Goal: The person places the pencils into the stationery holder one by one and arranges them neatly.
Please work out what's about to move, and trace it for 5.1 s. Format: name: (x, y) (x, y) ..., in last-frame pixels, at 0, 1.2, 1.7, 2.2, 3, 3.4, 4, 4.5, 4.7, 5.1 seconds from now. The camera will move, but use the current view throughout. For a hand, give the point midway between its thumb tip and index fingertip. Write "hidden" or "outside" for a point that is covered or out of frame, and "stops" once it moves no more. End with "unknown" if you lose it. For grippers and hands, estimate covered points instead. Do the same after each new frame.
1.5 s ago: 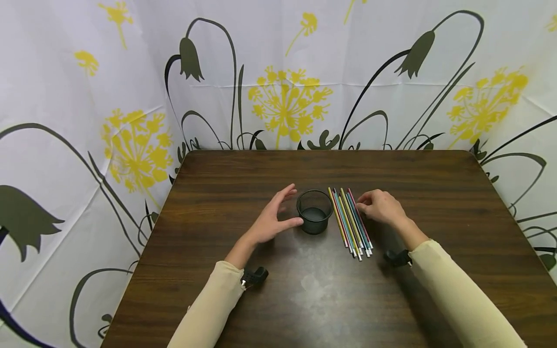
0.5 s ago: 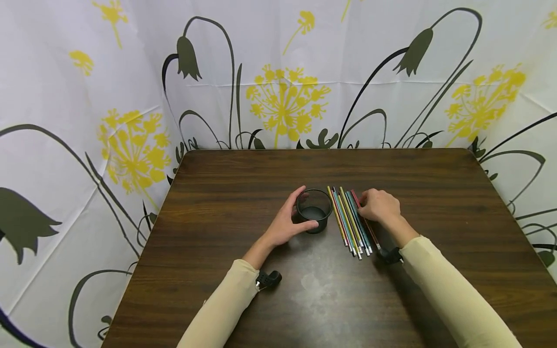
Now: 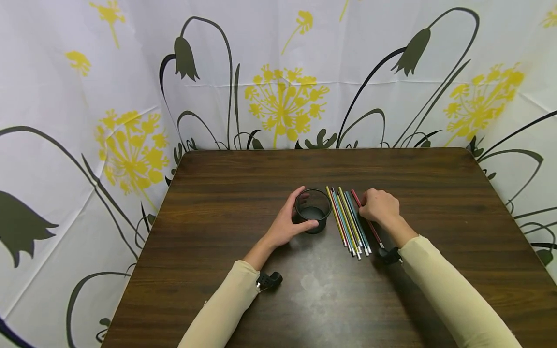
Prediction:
red striped pencil: (367, 218) (352, 177) (337, 180) (327, 191) (320, 202) (318, 203) (316, 199) (315, 195) stops
right hand: (351, 208) (341, 169) (327, 175) (314, 187) (306, 201) (305, 203) (304, 197) (303, 192) stops

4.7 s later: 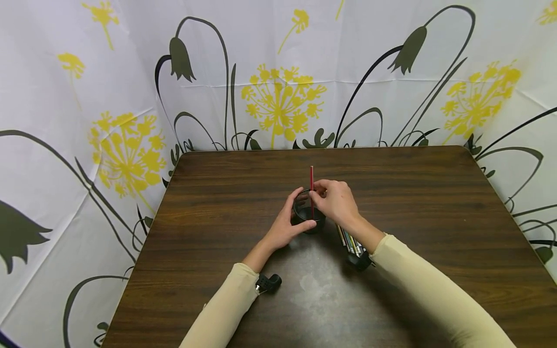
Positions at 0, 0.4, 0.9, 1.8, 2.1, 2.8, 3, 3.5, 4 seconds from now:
right hand: (300, 190) (300, 188) (300, 187) (300, 188) (305, 184) (340, 204) stops

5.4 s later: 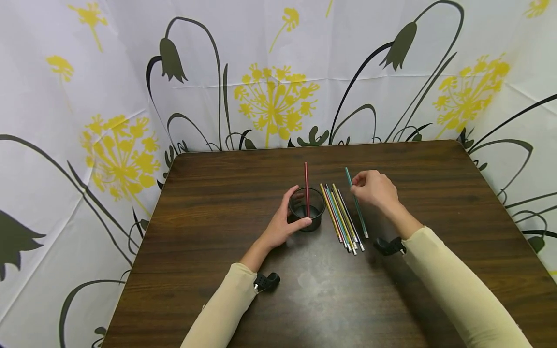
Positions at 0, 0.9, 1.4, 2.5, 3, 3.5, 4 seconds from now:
teal striped pencil: (357, 202) (326, 181) (321, 191) (312, 193) stops
right hand: (341, 186) (317, 170) (309, 183) (301, 186) stops

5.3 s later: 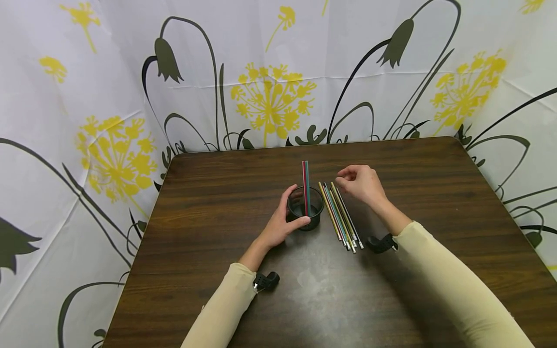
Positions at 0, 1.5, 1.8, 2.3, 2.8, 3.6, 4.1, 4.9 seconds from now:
dark navy striped pencil: (349, 217) (350, 218) (353, 217) (354, 219) (356, 217) (344, 188) (325, 177) (308, 195)
right hand: (325, 180) (336, 205) (338, 208) (337, 207) (339, 204) (330, 174) (317, 170) (297, 191)

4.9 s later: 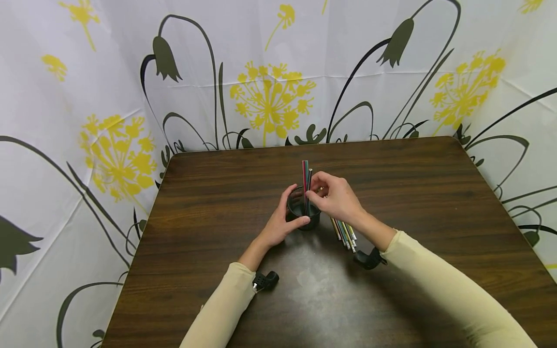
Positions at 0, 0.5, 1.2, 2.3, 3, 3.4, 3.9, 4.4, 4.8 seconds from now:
right hand: (297, 191) (295, 192) (293, 187) (294, 185) (300, 181) (323, 184) (330, 202) stops

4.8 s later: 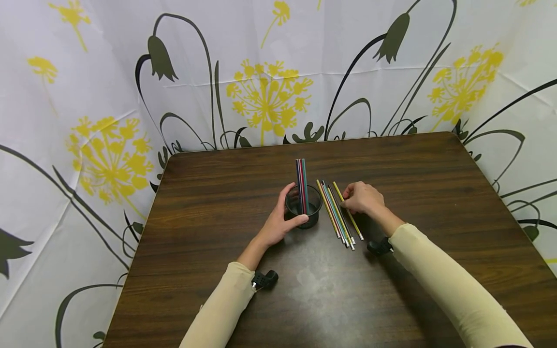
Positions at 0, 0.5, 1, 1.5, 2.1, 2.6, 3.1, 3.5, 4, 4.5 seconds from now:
yellow striped pencil: (348, 211) (350, 210) (350, 203) (342, 179) (323, 174) (317, 185) (313, 189) stops
right hand: (332, 201) (333, 201) (335, 192) (331, 168) (313, 166) (307, 181) (302, 186) (301, 185) stops

